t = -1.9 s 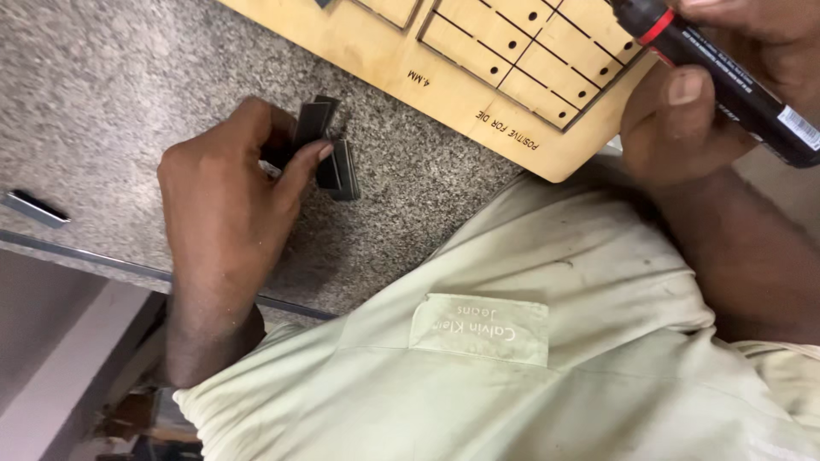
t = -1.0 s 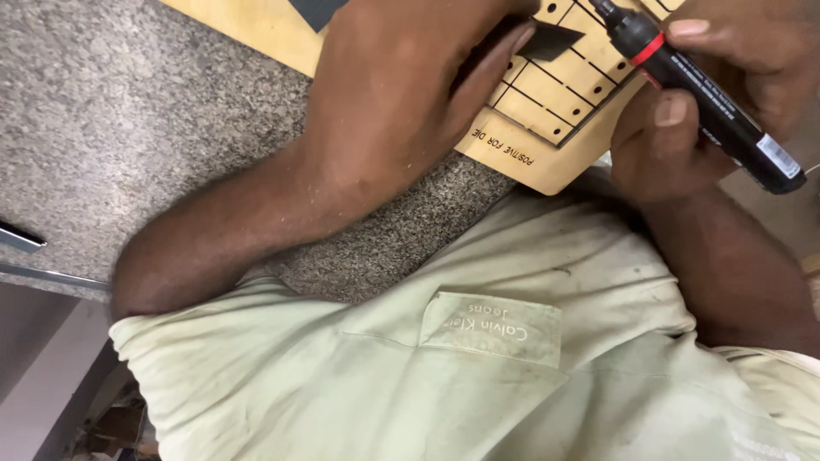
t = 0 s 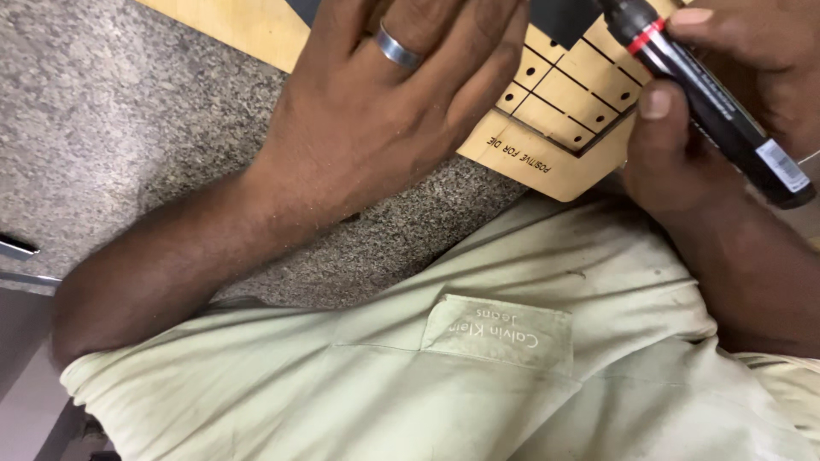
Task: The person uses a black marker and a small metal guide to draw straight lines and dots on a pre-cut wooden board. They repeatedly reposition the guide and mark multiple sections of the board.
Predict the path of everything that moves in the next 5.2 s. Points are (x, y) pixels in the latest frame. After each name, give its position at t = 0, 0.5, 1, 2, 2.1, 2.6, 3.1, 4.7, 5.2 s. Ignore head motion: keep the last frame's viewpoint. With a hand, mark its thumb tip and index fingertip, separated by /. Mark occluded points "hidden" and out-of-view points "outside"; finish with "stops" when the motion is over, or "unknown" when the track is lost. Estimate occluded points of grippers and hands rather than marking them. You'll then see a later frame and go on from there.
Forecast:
black marker with red band: (705, 95) (688, 92) (690, 113) (730, 90) (746, 87) (739, 93) (797, 92) (786, 80) (783, 81)
small dark metal strip: (551, 10) (550, 8) (554, 12) (555, 14) (560, 17) (572, 27) hidden hidden hidden
small dark metal strip: hidden hidden hidden hidden hidden hidden hidden (387, 150) (444, 97)
left hand: (454, 81)/(471, 19) (442, 54)/outside (456, 49)/(480, 1) (459, 21)/(465, 13) unknown
right hand: (656, 93)/(694, 34) (633, 89)/(668, 34) (631, 103)/(661, 53) (679, 109)/(698, 61) (696, 108)/(707, 54) (717, 102)/(740, 37) (778, 110)/(812, 13) (742, 105)/(797, 2) (746, 109)/outside

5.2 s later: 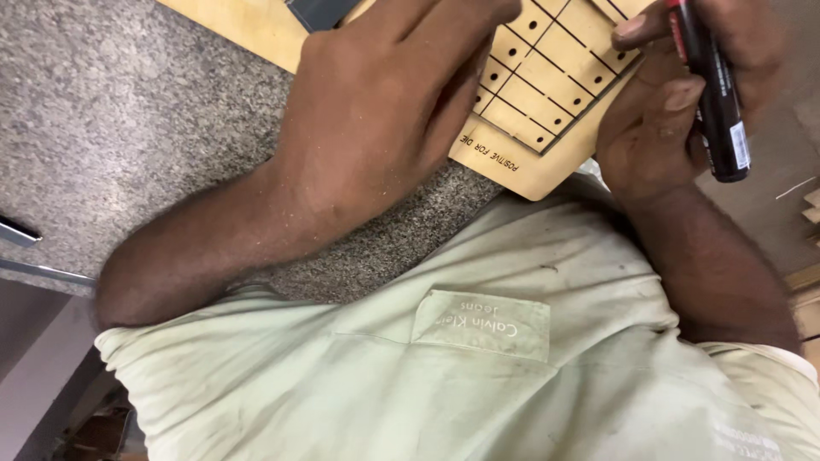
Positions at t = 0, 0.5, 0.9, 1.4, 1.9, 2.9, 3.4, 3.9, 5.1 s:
black marker with red band: (707, 74) (698, 66) (692, 85) (653, 82) (619, 89) (651, 123) (683, 107) (689, 103) (661, 58)
small dark metal strip: (427, 85) (477, 41) (518, 5) (512, 12) (509, 21) (509, 21) hidden hidden hidden
right hand: (680, 98)/(718, 1) (682, 100)/(718, 4) (676, 109)/(696, 12) (614, 89)/(641, 30) (576, 88)/(600, 45) (617, 117)/(638, 72) (659, 113)/(669, 60) (660, 104)/(676, 50) (634, 98)/(647, 39)

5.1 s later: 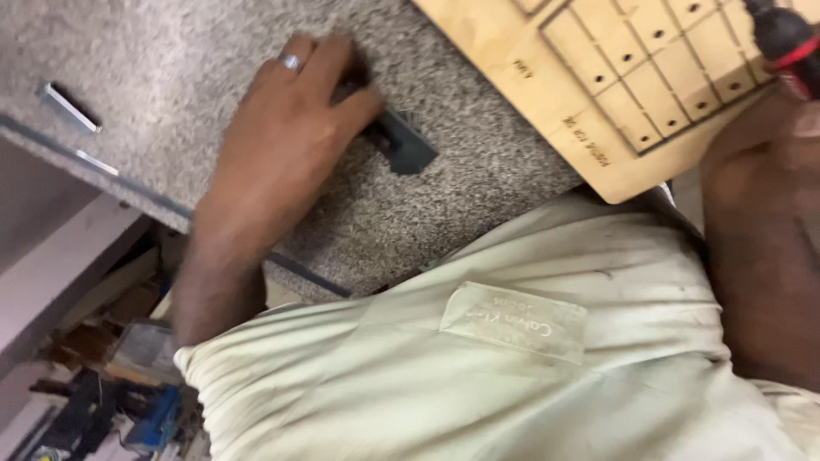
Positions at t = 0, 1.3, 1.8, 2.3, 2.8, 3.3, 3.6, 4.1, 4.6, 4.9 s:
black marker with red band: (807, 72) (812, 114) (815, 110) outside (803, 124) (741, 109) (743, 119) (750, 123) (754, 125) (745, 130)
small dark metal strip: hidden (342, 162) (653, 15) (642, 11) (650, 10) outside (640, 2) stops
left hand: (344, 127)/(363, 105) (330, 162)/(357, 141) (604, 12)/outside (532, 48)/(576, 9) (540, 54)/(580, 4) (538, 36)/outside (547, 23)/outside (541, 23)/outside stops
right hand: (765, 109)/(792, 50) (782, 108)/(808, 52) (790, 116)/(811, 52) outside (761, 119)/(804, 59) (700, 110)/(742, 66) (700, 115)/(751, 67) (706, 117)/(749, 76) (709, 120)/(748, 76) (699, 122)/(737, 75)

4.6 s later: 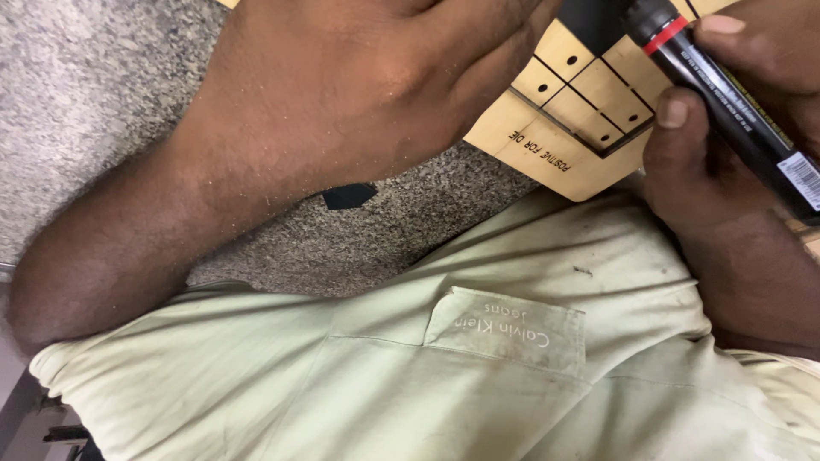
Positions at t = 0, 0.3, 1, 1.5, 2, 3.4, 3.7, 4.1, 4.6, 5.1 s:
black marker with red band: (730, 105) (721, 112) (793, 103) outside outside outside outside (771, 108) (704, 93) (707, 96)
small dark metal strip: (587, 15) (582, 17) (610, 17) hidden hidden hidden hidden hidden hidden hidden
small dark metal strip: hidden hidden hidden hidden (355, 216) hidden (625, 23) (607, 14) (580, 13) (575, 16)
left hand: (459, 49)/outside (464, 45)/outside (473, 13)/outside (490, 24)/outside outside unknown
right hand: (678, 102)/(720, 46) (667, 105)/(708, 46) (762, 125)/(767, 63) outside (816, 108)/outside (798, 104)/outside (805, 108)/outside (715, 108)/(772, 33) (665, 100)/(715, 37) (654, 92)/(693, 28)

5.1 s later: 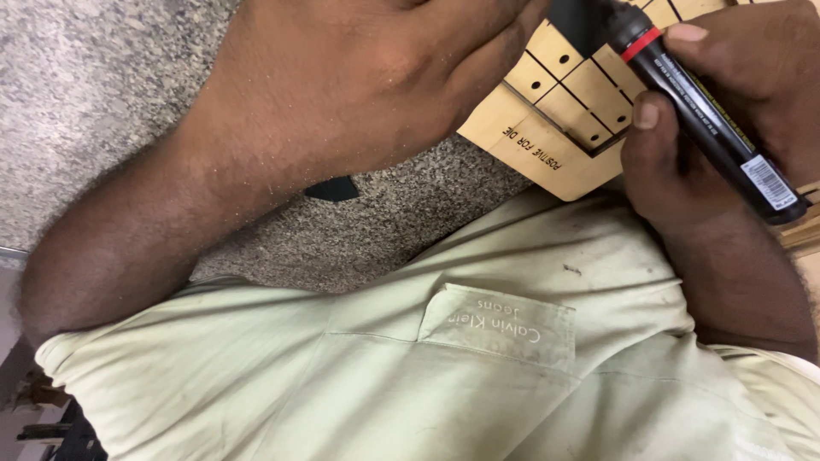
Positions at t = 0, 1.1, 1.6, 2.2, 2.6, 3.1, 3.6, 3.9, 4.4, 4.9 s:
black marker with red band: (694, 105) (810, 124) (817, 121) (770, 57) (807, 107) (813, 124) (807, 121) (816, 125) (807, 125) (755, 129)
small dark metal strip: (574, 18) (610, 71) hidden hidden hidden hidden hidden hidden hidden hidden
small dark metal strip: hidden hidden hidden (326, 183) (363, 207) (566, 49) (626, 52) (629, 66) (586, 23) (582, 24)
left hand: (464, 36)/outside outside outside (355, 195)/(293, 186) (366, 217)/(326, 168) (593, 58)/(599, 6) (611, 85)/(643, 29) (597, 79)/outside (484, 106)/(530, 42) (490, 91)/(505, 30)
right hand: (646, 100)/(683, 40) (779, 135)/(801, 56) (781, 127)/(819, 46) (759, 110)/(705, 31) (781, 124)/outside (783, 147)/outside (775, 143)/outside (784, 143)/outside (785, 141)/outside (709, 119)/(758, 62)

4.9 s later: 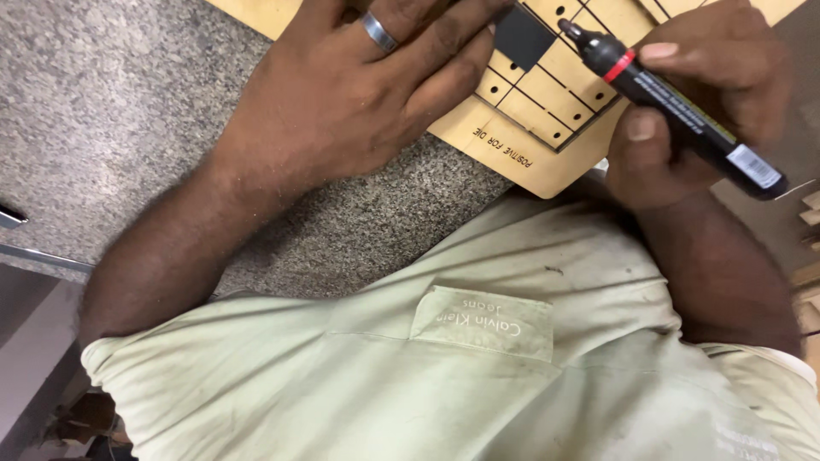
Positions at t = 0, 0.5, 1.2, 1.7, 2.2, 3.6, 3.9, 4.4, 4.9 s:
black marker with red band: (674, 108) (632, 93) (632, 94) (670, 120) (692, 100) (707, 73) (706, 85) (684, 101) (688, 102)
small dark metal strip: (512, 31) (509, 28) (504, 33) (505, 33) (525, 56) hidden hidden hidden hidden
small dark metal strip: hidden hidden hidden hidden hidden (301, 182) (299, 170) (457, 90) (443, 79)
left hand: (444, 90)/(452, 40) (428, 64)/(464, 10) (416, 58)/(455, 12) (425, 51)/(454, 9) (483, 35)/(481, 25) (318, 203)/(271, 167) (315, 204)/(281, 188) (464, 99)/(480, 53) (481, 47)/(487, 11)
right hand: (633, 102)/(667, 52) (594, 93)/(613, 46) (592, 100)/(619, 42) (618, 128)/(631, 71) (664, 115)/(692, 52) (678, 85)/(698, 24) (668, 98)/(700, 32) (654, 100)/(680, 43) (656, 98)/(680, 46)

